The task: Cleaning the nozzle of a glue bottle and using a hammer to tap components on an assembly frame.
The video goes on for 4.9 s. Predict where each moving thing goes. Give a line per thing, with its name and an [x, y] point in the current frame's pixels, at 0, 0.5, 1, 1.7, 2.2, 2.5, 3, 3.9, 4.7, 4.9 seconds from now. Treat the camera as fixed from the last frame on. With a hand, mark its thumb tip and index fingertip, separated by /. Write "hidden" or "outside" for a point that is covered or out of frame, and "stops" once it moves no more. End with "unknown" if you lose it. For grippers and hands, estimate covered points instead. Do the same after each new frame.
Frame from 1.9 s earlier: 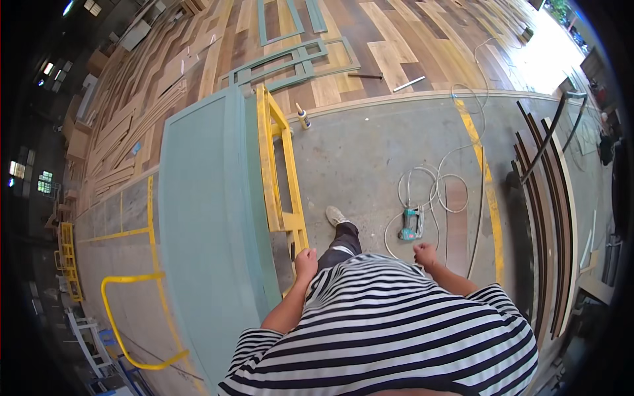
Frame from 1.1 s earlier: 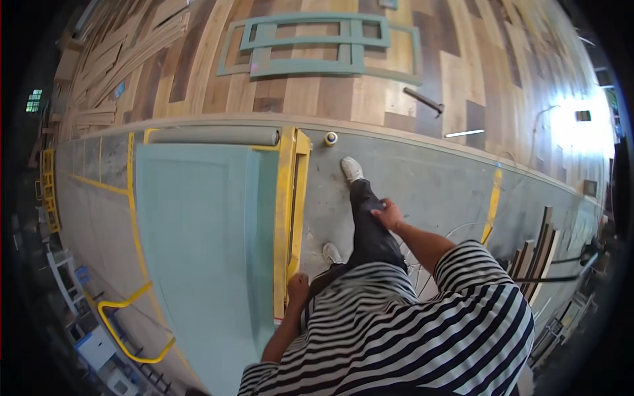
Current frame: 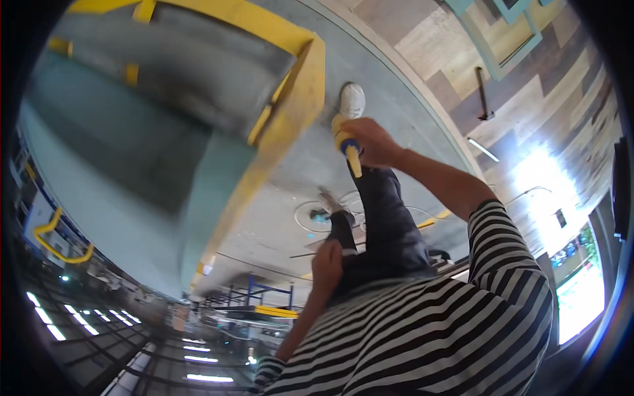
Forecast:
glue bottle with blue cap and long nozzle: [346, 139] [281, 341] [293, 370] [248, 366] [240, 352] [244, 352] [231, 345] [224, 343] [233, 341] [233, 338]
left hand: [337, 246]/[337, 245] [282, 356]/[260, 347] [303, 379]/[288, 379] [254, 372]/[243, 371] [248, 358]/[243, 361] [243, 355]/[241, 356] [231, 348]/[231, 348] [223, 347]/[222, 348] [234, 342]/[234, 343] [235, 341]/[235, 341]
right hand: [350, 154]/[344, 131] [294, 344]/[262, 333] [309, 371]/[293, 366] [258, 368]/[249, 366] [245, 356]/[243, 352] [245, 354]/[247, 350] [234, 348]/[235, 345] [227, 344]/[225, 342] [236, 344]/[235, 341] [236, 342]/[236, 339]

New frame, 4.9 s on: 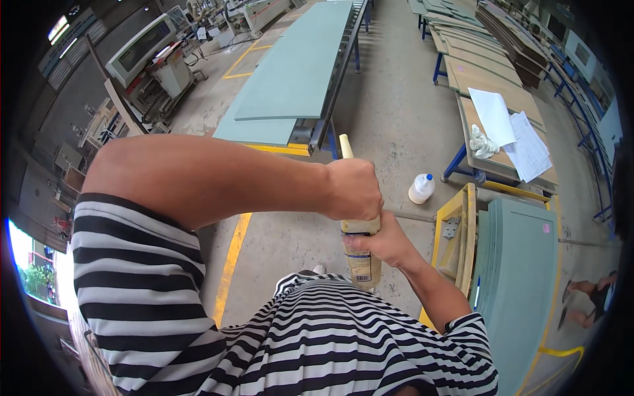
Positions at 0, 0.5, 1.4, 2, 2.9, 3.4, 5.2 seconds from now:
glue bottle with blue cap and long nozzle: [361, 238] [360, 250] [398, 215] [420, 209] [410, 257] [375, 286] [419, 245]
left hand: [350, 206]/[352, 200] [349, 223]/[350, 215] [306, 136]/[364, 138] [362, 145]/[400, 151] [458, 200]/[469, 200] [494, 223]/[506, 216] [436, 216]/[443, 216]
right hand: [345, 242]/[348, 222] [343, 253]/[349, 234] [385, 207]/[399, 193] [409, 201]/[423, 192] [413, 248]/[415, 266] [381, 281]/[379, 298] [414, 239]/[423, 247]

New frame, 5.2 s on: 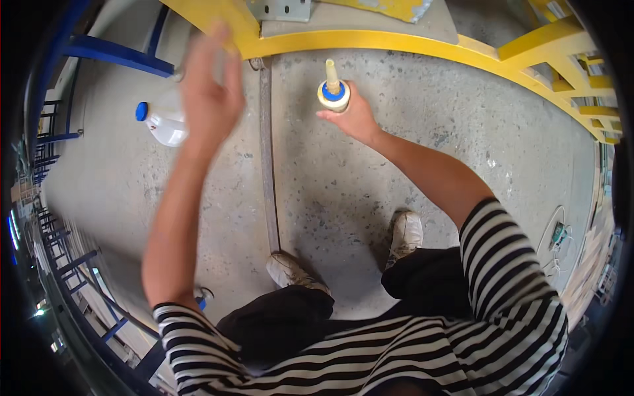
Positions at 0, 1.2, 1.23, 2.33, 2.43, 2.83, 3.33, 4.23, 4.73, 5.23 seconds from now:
glue bottle with blue cap and long nozzle: [334, 96] [273, 67] [273, 62] [292, 65] [290, 65] [295, 83] [281, 104] [291, 147] [305, 146] [324, 202]
stained white rag: hidden hidden hidden hidden [142, 24] [206, 106] [243, 35] [223, 98] [230, 79] [281, 190]
left hand: [235, 52]/[228, 23] [145, 124]/[136, 103] [112, 118]/[105, 99] unknown
right hand: [319, 113]/[336, 86] [253, 108]/[261, 37] [248, 104]/[260, 35] [264, 80]/[280, 31] [262, 82]/[263, 39] [275, 92]/[265, 57] [240, 106]/[255, 48] [279, 200]/[255, 131] [285, 188]/[261, 138] [311, 234]/[293, 197]

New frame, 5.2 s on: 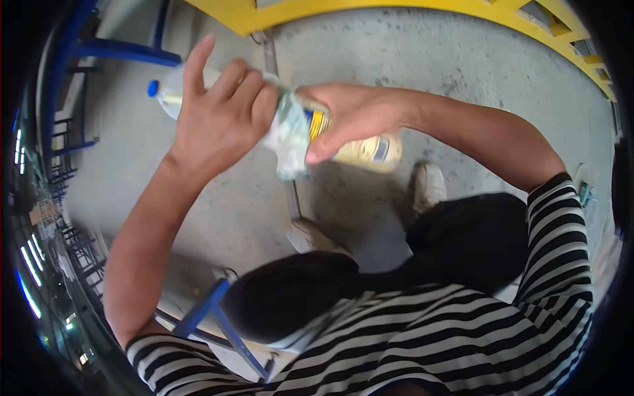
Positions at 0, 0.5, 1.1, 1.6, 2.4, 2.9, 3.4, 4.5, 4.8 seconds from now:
glue bottle with blue cap and long nozzle: [332, 137] [396, 169] [383, 148] [393, 171] [383, 179] [375, 182] [397, 176] [386, 216] [372, 152]
stained white rag: [287, 129] [376, 140] [360, 123] [371, 157] [361, 182] [352, 185] [381, 167] [362, 206] [342, 157]
left hand: [259, 104]/[261, 101] [355, 139]/[366, 130] [344, 129]/[362, 108] [356, 142]/[363, 133] [312, 150]/[337, 137] [314, 161]/[340, 147] [346, 128]/[356, 121] [311, 167]/[312, 169] [322, 125]/[319, 125]
right hand: [320, 167]/[301, 138] [384, 172]/[365, 154] [373, 157]/[353, 142] [387, 184]/[363, 169] [373, 213]/[350, 191] [360, 212]/[346, 192] [413, 183]/[358, 189] [362, 226]/[347, 203] [357, 191]/[343, 134]

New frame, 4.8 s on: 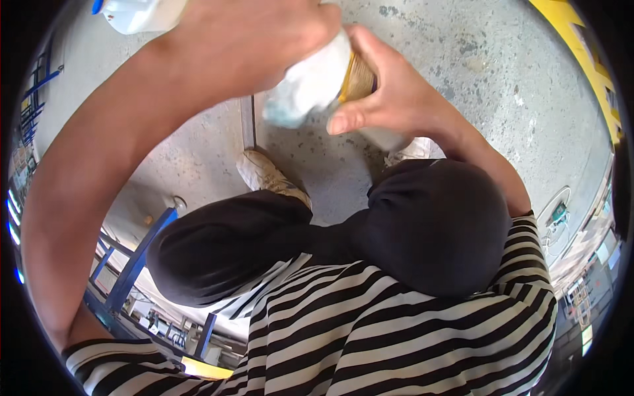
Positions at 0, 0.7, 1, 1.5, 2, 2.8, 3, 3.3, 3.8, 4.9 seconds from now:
glue bottle with blue cap and long nozzle: [357, 84] [389, 122] [386, 124] [396, 135] [374, 146] [382, 131] [373, 129] [367, 80] [369, 80] [371, 75]
stained white rag: [309, 81] [359, 109] [362, 100] [373, 126] [343, 124] [335, 118] [324, 94] [225, 53] [242, 52] outside
left hand: [287, 29]/[281, 26] [354, 66]/[353, 66] [360, 58]/[362, 56] [393, 77]/[400, 67] [362, 70]/[364, 63] [343, 73]/[364, 50] [291, 79]/[322, 57] [189, 55]/[178, 5] [193, 58]/[205, 38] outside/[190, 9]
right hand: [324, 136]/[320, 51] [372, 130]/[364, 91] [361, 115]/[362, 64] [379, 139]/[346, 94] [355, 146]/[344, 113] [357, 125]/[323, 85] [346, 123]/[317, 81] [340, 84]/[334, 54] [357, 76]/[340, 45] [344, 65]/[348, 38]

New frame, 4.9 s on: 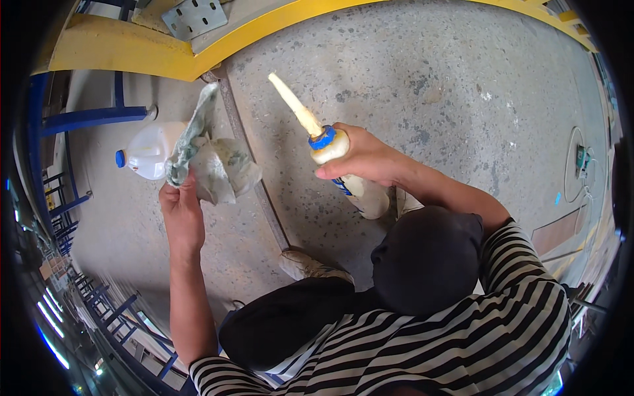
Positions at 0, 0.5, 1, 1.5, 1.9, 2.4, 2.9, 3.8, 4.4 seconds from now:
glue bottle with blue cap and long nozzle: [344, 170] [344, 174] [353, 200] [350, 215] [336, 224] [334, 193] [322, 192] [311, 233] [306, 238]
stained white rag: [210, 158] [288, 133] [298, 164] [298, 155] [306, 176] [279, 136] [264, 143] [293, 201] [280, 174]
left hand: [187, 167]/[202, 169] [297, 167]/[295, 140] [303, 181]/[319, 154] [308, 180]/[313, 171] [310, 183]/[313, 176] [274, 164]/[290, 143] [236, 171]/[264, 133] [274, 189]/[287, 172] [244, 191]/[256, 172]
right hand: [320, 174]/[317, 148] [319, 178]/[328, 147] [320, 203]/[322, 188] [323, 212]/[306, 203] [318, 223]/[309, 212] [307, 199]/[285, 182] [289, 199]/[270, 176] [279, 239]/[272, 239] [268, 252]/[257, 248]

